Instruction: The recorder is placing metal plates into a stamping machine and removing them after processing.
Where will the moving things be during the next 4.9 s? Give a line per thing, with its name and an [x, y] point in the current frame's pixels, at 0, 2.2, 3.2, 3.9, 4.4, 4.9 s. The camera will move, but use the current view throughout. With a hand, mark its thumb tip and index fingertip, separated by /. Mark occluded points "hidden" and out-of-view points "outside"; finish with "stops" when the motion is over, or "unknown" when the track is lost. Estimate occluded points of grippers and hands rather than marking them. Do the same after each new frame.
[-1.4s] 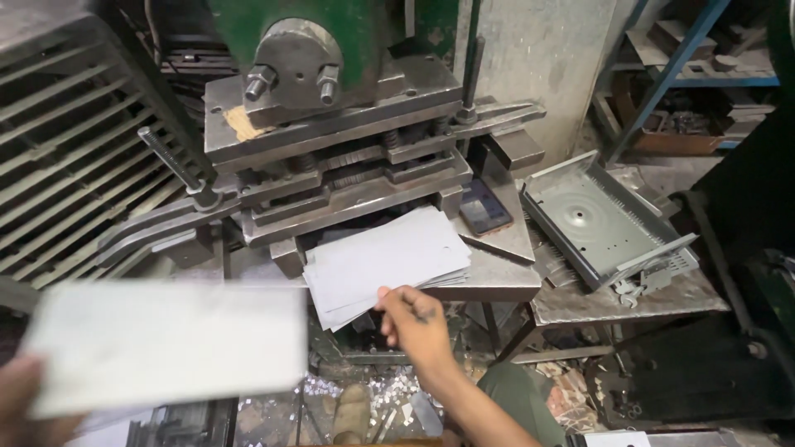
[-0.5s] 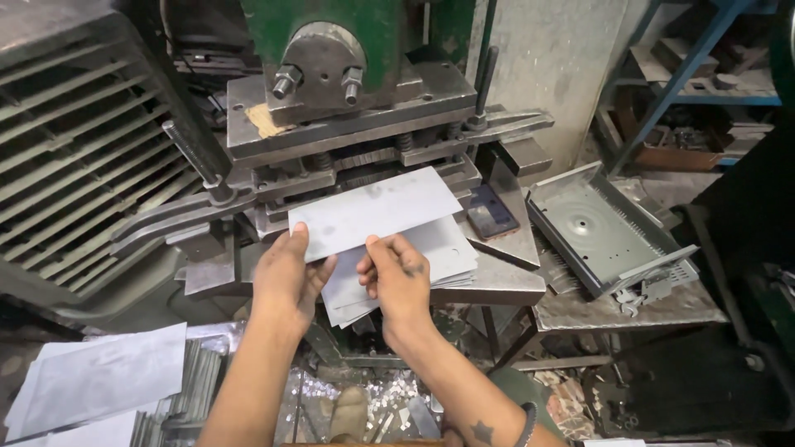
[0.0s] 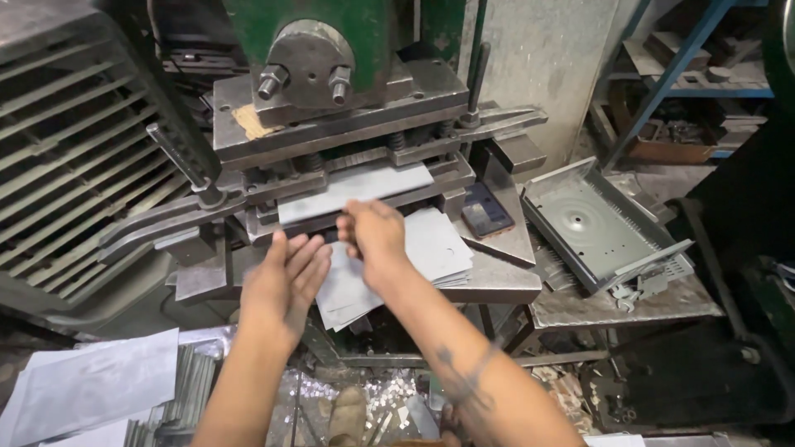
rectangular metal plate: [355, 192] [369, 277] [369, 277] [369, 277] [369, 277] hidden
rectangular metal plate: hidden [274, 268] [358, 177] [363, 199] [366, 216] [411, 260]
left hand: [276, 233]/[302, 241] [198, 307]/[234, 296] [157, 354]/[185, 348] unknown
right hand: [351, 205]/[347, 210] [384, 288]/[374, 295] [365, 187]/[355, 192] [363, 188]/[353, 195] [370, 247]/[362, 260] [382, 307]/[377, 319]

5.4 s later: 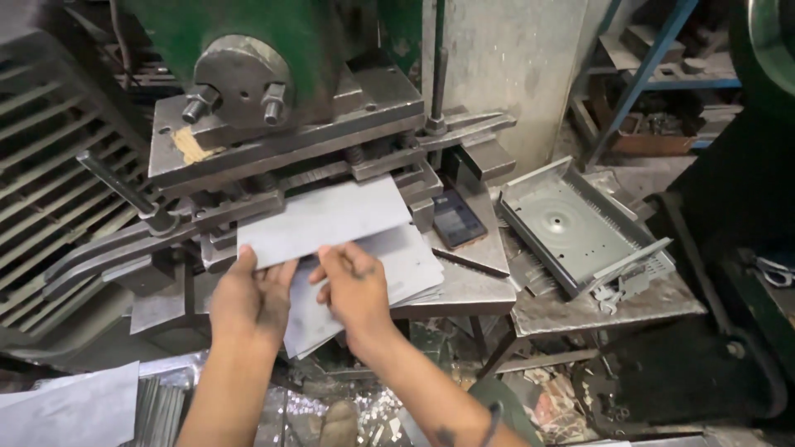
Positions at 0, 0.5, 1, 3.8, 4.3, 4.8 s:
rectangular metal plate: [324, 220] [299, 201] [304, 197] [337, 291] stops
left hand: [244, 253]/[263, 246] [209, 364]/[226, 353] [172, 434]/[192, 417] unknown
right hand: [323, 254]/[315, 261] [306, 216]/[297, 220] [307, 210]/[298, 204] [394, 381]/[389, 399] [397, 379]/[391, 398] [323, 372]/[310, 356]

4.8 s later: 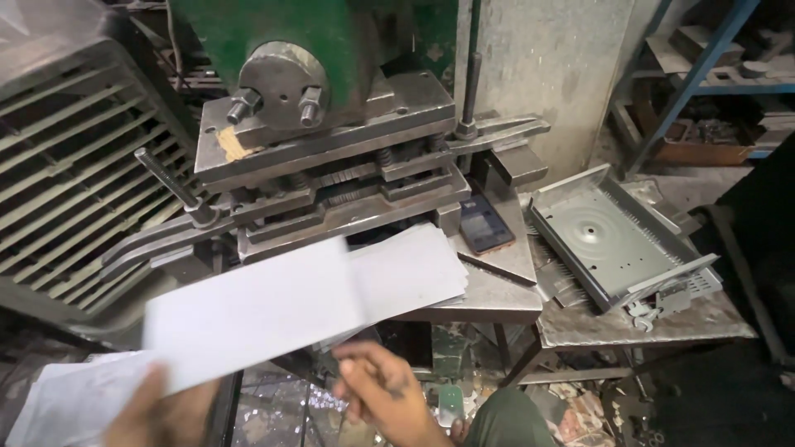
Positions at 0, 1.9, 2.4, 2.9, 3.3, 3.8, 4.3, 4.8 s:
rectangular metal plate: [255, 313] [354, 194] [369, 234] [386, 281] [385, 279] [385, 279] [385, 279] hidden
metal plate with punched hole: hidden [151, 390] [151, 390] [151, 390] [149, 385] [148, 384] [254, 335] [375, 278]
right hand: [348, 366]/[336, 350] [360, 200]/[351, 208] [357, 201]/[350, 199] [383, 315]/[376, 323] [399, 338]/[392, 361] [381, 392]/[371, 414] [428, 415]/[420, 430] [424, 431]/[419, 438]

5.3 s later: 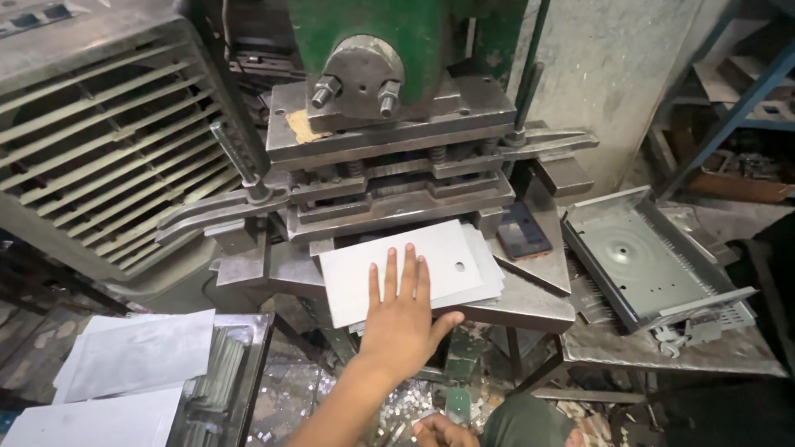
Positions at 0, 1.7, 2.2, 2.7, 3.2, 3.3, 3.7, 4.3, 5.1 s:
metal plate with punched hole: [401, 271] [443, 257] [441, 253] [376, 272] stops
rectangular metal plate: [93, 423] [93, 423] [93, 423] [102, 428] [111, 432] [94, 406] [378, 247] [410, 190] [398, 188]
left hand: [461, 314]/[420, 263] [399, 340]/[400, 238] [407, 341]/[398, 252] unknown

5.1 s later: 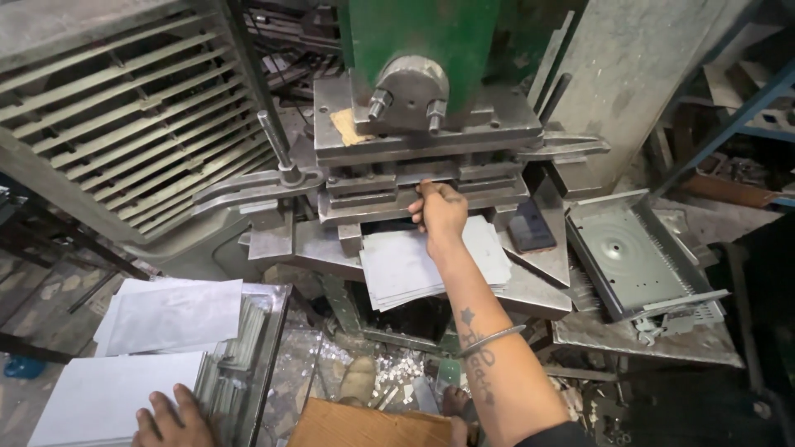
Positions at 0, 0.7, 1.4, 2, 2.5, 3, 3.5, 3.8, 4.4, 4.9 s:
rectangular metal plate: [427, 173] [427, 195] [403, 269] [403, 269] [403, 269] [403, 269] [403, 269] [403, 269] [403, 269] hidden
rectangular metal plate: [114, 397] [101, 391] [63, 421] [91, 363] [418, 212] [431, 171] [436, 172] [436, 179] [437, 195] [443, 247]
left hand: [195, 415]/[178, 390] [151, 432]/[146, 381] outside/[96, 413] [29, 424]/[54, 409] [356, 219]/[362, 221] [289, 312]/[305, 298] [226, 343]/[241, 331] [108, 399]/[132, 383] outside [116, 371]/[82, 387]
right hand: [427, 181]/[418, 187] [427, 210]/[422, 214] [425, 293]/[425, 322] [397, 334]/[388, 346] [431, 232]/[424, 240] [415, 182]/[408, 181] [439, 177]/[431, 185] [434, 176]/[426, 182] [442, 218]/[442, 220] [375, 334]/[369, 337]

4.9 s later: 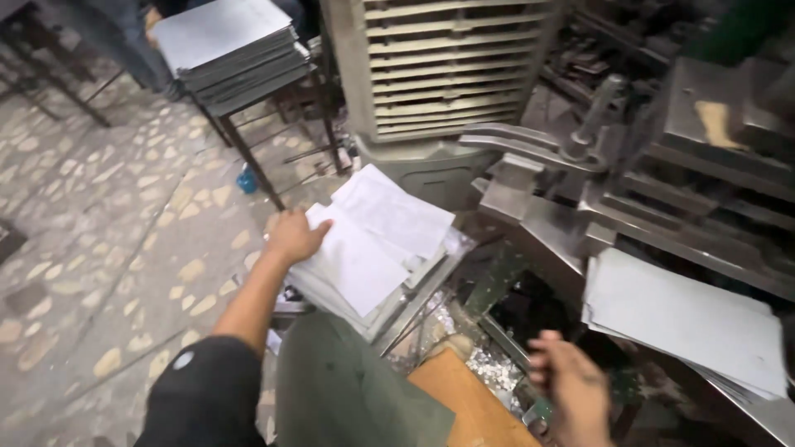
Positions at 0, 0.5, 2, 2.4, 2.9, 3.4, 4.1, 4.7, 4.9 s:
bunch of metal plates: [354, 261] [347, 247] [371, 271] [381, 234] [401, 193] [393, 192] stops
bunch of metal plates: hidden hidden hidden [350, 262] [350, 262] [357, 259] [368, 279] [422, 310] [425, 253]
left hand: [327, 222]/[300, 219] [334, 228]/[300, 216] [378, 272]/[339, 250] [374, 221]/[352, 219] [391, 183]/[364, 179] [343, 210]/[320, 218] [367, 259]/[346, 248] [397, 278]/[377, 279] [399, 213]/[381, 218]
right hand: [553, 342]/[542, 339] [374, 287]/[413, 271] [431, 295]/[453, 321] [436, 261]/[447, 279] [432, 223]/[463, 244] [445, 276]/[443, 286] [425, 280]/[425, 299] [467, 302]/[489, 339] [476, 256]/[483, 277]

